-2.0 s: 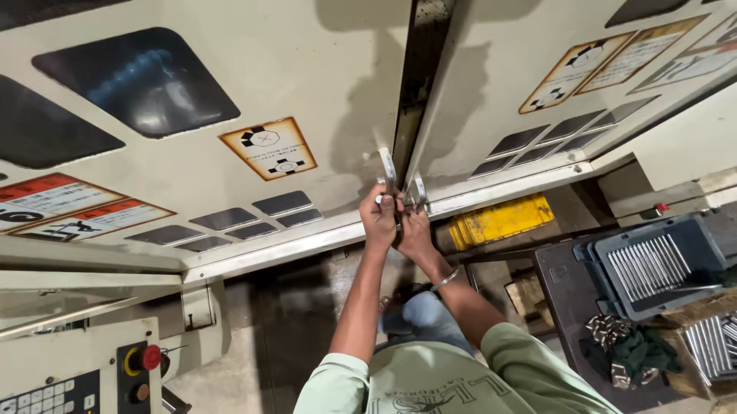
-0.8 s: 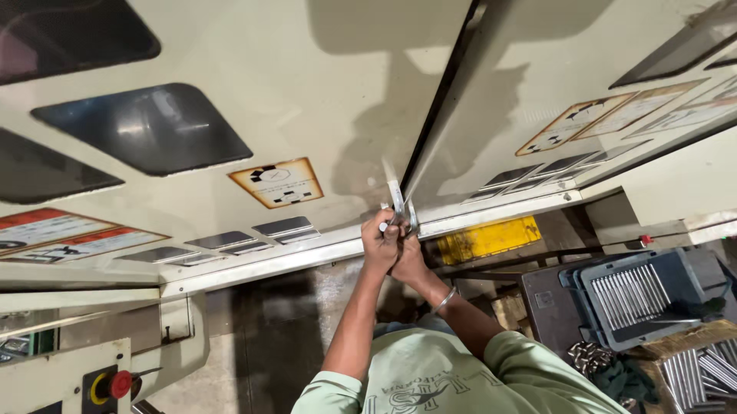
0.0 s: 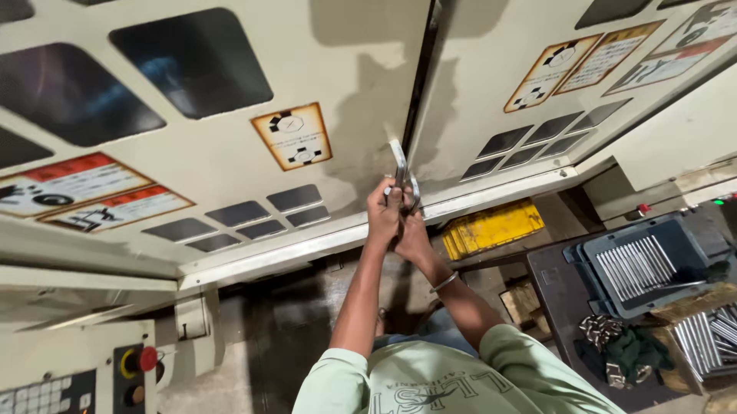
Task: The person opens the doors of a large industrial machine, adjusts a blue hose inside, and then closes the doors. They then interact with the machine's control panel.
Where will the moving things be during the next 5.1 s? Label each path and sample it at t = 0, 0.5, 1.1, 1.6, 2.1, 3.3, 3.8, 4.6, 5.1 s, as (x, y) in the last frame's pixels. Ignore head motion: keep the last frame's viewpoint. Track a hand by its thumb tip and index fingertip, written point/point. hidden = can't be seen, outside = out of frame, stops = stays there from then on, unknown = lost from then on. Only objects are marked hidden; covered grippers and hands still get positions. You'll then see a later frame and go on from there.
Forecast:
cream sliding machine door with windows and red warning labels: (201, 161) (202, 173) (210, 174) (204, 172) (228, 156) (297, 191) (284, 205) (253, 223) (282, 219)
cream sliding machine door with windows and yellow caution label: (607, 58) (617, 73) (627, 72) (616, 71) (627, 55) (628, 66) (641, 82) (650, 74) (642, 71)
shiny steel rod: (387, 192) (395, 206) (405, 206) (402, 209) (418, 192) (437, 197) (441, 214) (423, 227) (420, 220)
left hand: (399, 188)/(407, 191) (407, 198)/(414, 200) (418, 201)/(424, 203) (418, 203)/(417, 202) (433, 185)/(430, 182) (451, 191)/(448, 187) (456, 208)/(450, 201) (438, 220)/(433, 215) (433, 211)/(430, 207)
right hand: (380, 230)/(383, 203) (391, 242)/(392, 212) (406, 244)/(403, 222) (397, 240)/(397, 219) (414, 226)/(409, 210) (425, 239)/(423, 223) (426, 247)/(426, 227) (428, 260)/(427, 233) (433, 251)/(433, 224)

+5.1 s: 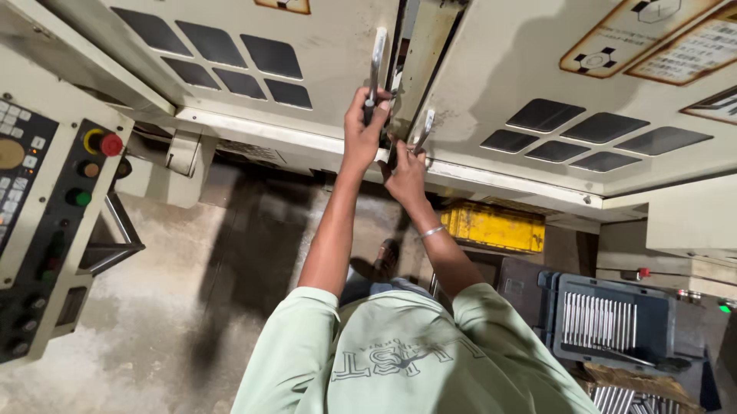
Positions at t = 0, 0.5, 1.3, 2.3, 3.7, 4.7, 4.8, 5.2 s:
cream sliding machine door with windows and red warning labels: (219, 9) outside outside outside outside stops
cream sliding machine door with windows and yellow caution label: (691, 48) (684, 37) (661, 44) (672, 40) (701, 32) stops
shiny steel rod: (368, 105) (360, 88) (359, 78) (359, 78) (367, 82) stops
dark steel rod: (388, 164) (388, 145) (385, 132) (384, 137) (392, 141) stops
left hand: (386, 102)/(385, 98) (378, 85)/(376, 79) (377, 73)/(375, 69) (376, 73)/(375, 69) (386, 77)/(385, 73) stops
right hand: (380, 161)/(391, 131) (382, 148)/(392, 124) (385, 132)/(384, 109) (381, 132)/(385, 110) (388, 139)/(393, 116) (388, 138)/(391, 110) stops

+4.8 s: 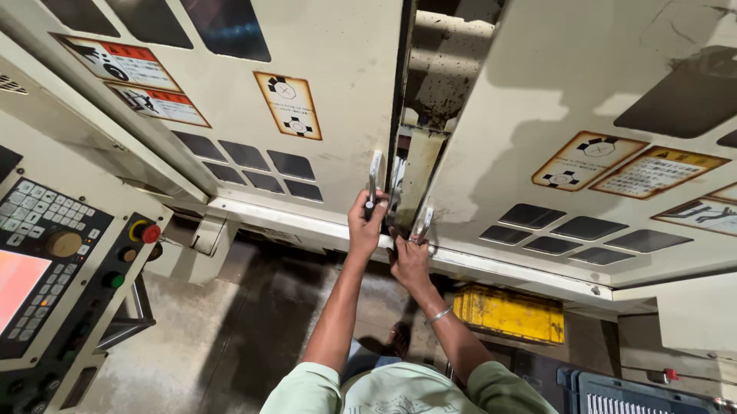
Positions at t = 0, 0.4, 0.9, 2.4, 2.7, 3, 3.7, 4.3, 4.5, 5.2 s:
cream sliding machine door with windows and red warning labels: (222, 97) (222, 97) (223, 96) (222, 96) (223, 95) (224, 94) (223, 96) (220, 94) (215, 92) (188, 85)
cream sliding machine door with windows and yellow caution label: (656, 174) (657, 173) (656, 173) (656, 171) (656, 172) (657, 172) (653, 172) (651, 171) (650, 171) (614, 160)
shiny steel rod: (370, 205) (369, 205) (370, 204) (368, 204) (369, 204) (369, 203) (367, 203) (364, 202) (359, 200) (331, 188)
dark steel rod: (393, 248) (392, 248) (393, 247) (392, 247) (392, 246) (392, 246) (391, 244) (388, 244) (383, 241) (360, 223)
left hand: (384, 202)/(383, 198) (384, 202)/(383, 198) (384, 201)/(384, 197) (383, 200)/(383, 197) (383, 200)/(382, 197) (384, 199)/(384, 197) (382, 200)/(382, 197) (378, 199)/(378, 196) (374, 196)/(374, 194) (343, 184)/(344, 180)
right hand: (390, 248)/(392, 225) (391, 248)/(392, 225) (391, 247)/(392, 224) (387, 246)/(390, 223) (388, 246)/(390, 223) (389, 246)/(390, 224) (386, 245)/(389, 222) (385, 245)/(384, 220) (379, 243)/(381, 219) (359, 228)/(368, 204)

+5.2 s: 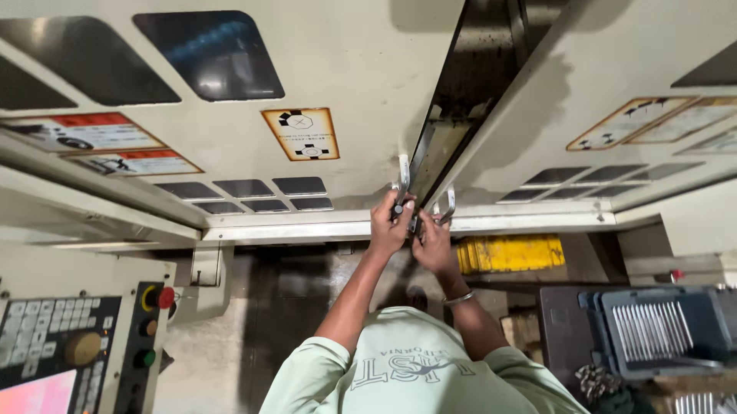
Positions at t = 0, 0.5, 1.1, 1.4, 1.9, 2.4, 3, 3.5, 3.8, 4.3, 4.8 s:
cream sliding machine door with windows and red warning labels: (213, 140) (196, 138) (202, 129) (205, 128) (204, 129) (204, 129) (205, 130) (204, 129) (206, 129) (207, 129) (195, 138)
cream sliding machine door with windows and yellow caution label: (685, 120) (671, 119) (670, 110) (684, 108) (682, 110) (685, 111) (682, 112) (685, 112) (687, 111) (682, 116) (671, 122)
shiny steel rod: (397, 209) (378, 207) (382, 195) (390, 195) (392, 199) (390, 199) (392, 198) (394, 198) (396, 197) (393, 200) (379, 209)
dark steel rod: (416, 229) (401, 223) (403, 209) (409, 208) (409, 212) (409, 213) (411, 211) (412, 210) (414, 211) (411, 215) (399, 232)
left hand: (410, 202)/(409, 198) (391, 202)/(390, 199) (396, 188)/(396, 183) (404, 187)/(402, 181) (405, 188)/(404, 183) (402, 190)/(402, 185) (406, 189)/(405, 184) (407, 188)/(407, 182) (409, 188)/(408, 183) (406, 190)/(406, 185) (392, 203)/(392, 197)
right hand: (415, 234)/(420, 208) (398, 232)/(403, 201) (398, 217)/(403, 189) (404, 216)/(409, 187) (405, 219)/(410, 192) (403, 221)/(408, 194) (406, 220)/(410, 191) (408, 221)/(412, 192) (410, 221)/(414, 193) (407, 223)/(411, 197) (399, 230)/(401, 201)

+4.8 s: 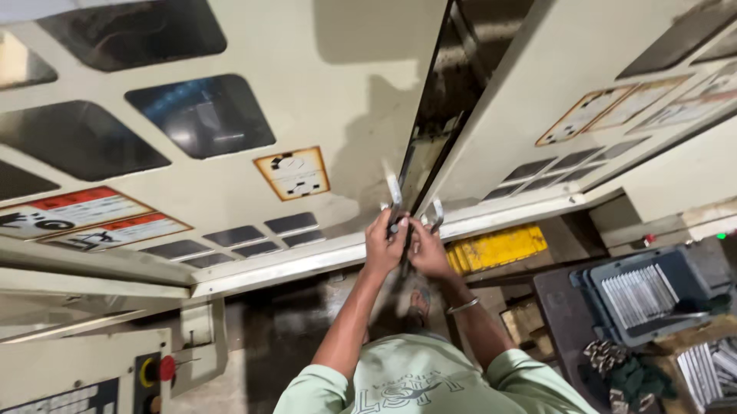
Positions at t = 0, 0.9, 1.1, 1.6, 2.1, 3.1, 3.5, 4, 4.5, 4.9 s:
cream sliding machine door with windows and red warning labels: (201, 193) (231, 199) (242, 198) (247, 196) (243, 191) (231, 177) stops
cream sliding machine door with windows and yellow caution label: (633, 105) (661, 108) (662, 106) (665, 104) (650, 101) (640, 92) (640, 94) (638, 94) (644, 96) (651, 95)
shiny steel rod: (393, 229) (423, 232) (429, 230) (433, 228) (430, 222) (419, 207) (419, 210) (420, 209) stops
dark steel rod: (409, 247) (440, 248) (444, 247) (453, 250) (443, 246) (431, 223) (431, 227) (431, 226) (433, 230) (435, 233)
left hand: (404, 220)/(402, 215) (437, 226)/(427, 222) (444, 224)/(433, 218) (447, 219)/(438, 215) (445, 217)/(435, 212) (428, 196)/(423, 193) (429, 199)/(423, 196) (430, 197)/(424, 194) (433, 198)/(426, 197) (434, 203)/(427, 200)
right hand: (409, 246)/(406, 217) (438, 255)/(434, 221) (443, 255)/(436, 222) (450, 254)/(444, 220) (445, 250)/(439, 214) (427, 223)/(424, 199) (429, 226)/(424, 202) (431, 227)/(426, 200) stops

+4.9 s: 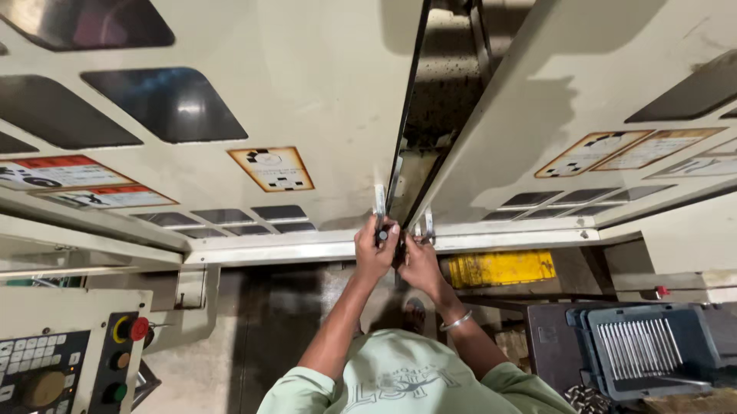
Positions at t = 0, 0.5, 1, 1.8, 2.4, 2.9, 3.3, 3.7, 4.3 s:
dark steel rod: (400, 255) (400, 256) (399, 260) (399, 266) stops
right hand: (398, 254)/(396, 224) (398, 257)/(398, 225) (399, 262)/(399, 229) (403, 267)/(401, 234) stops

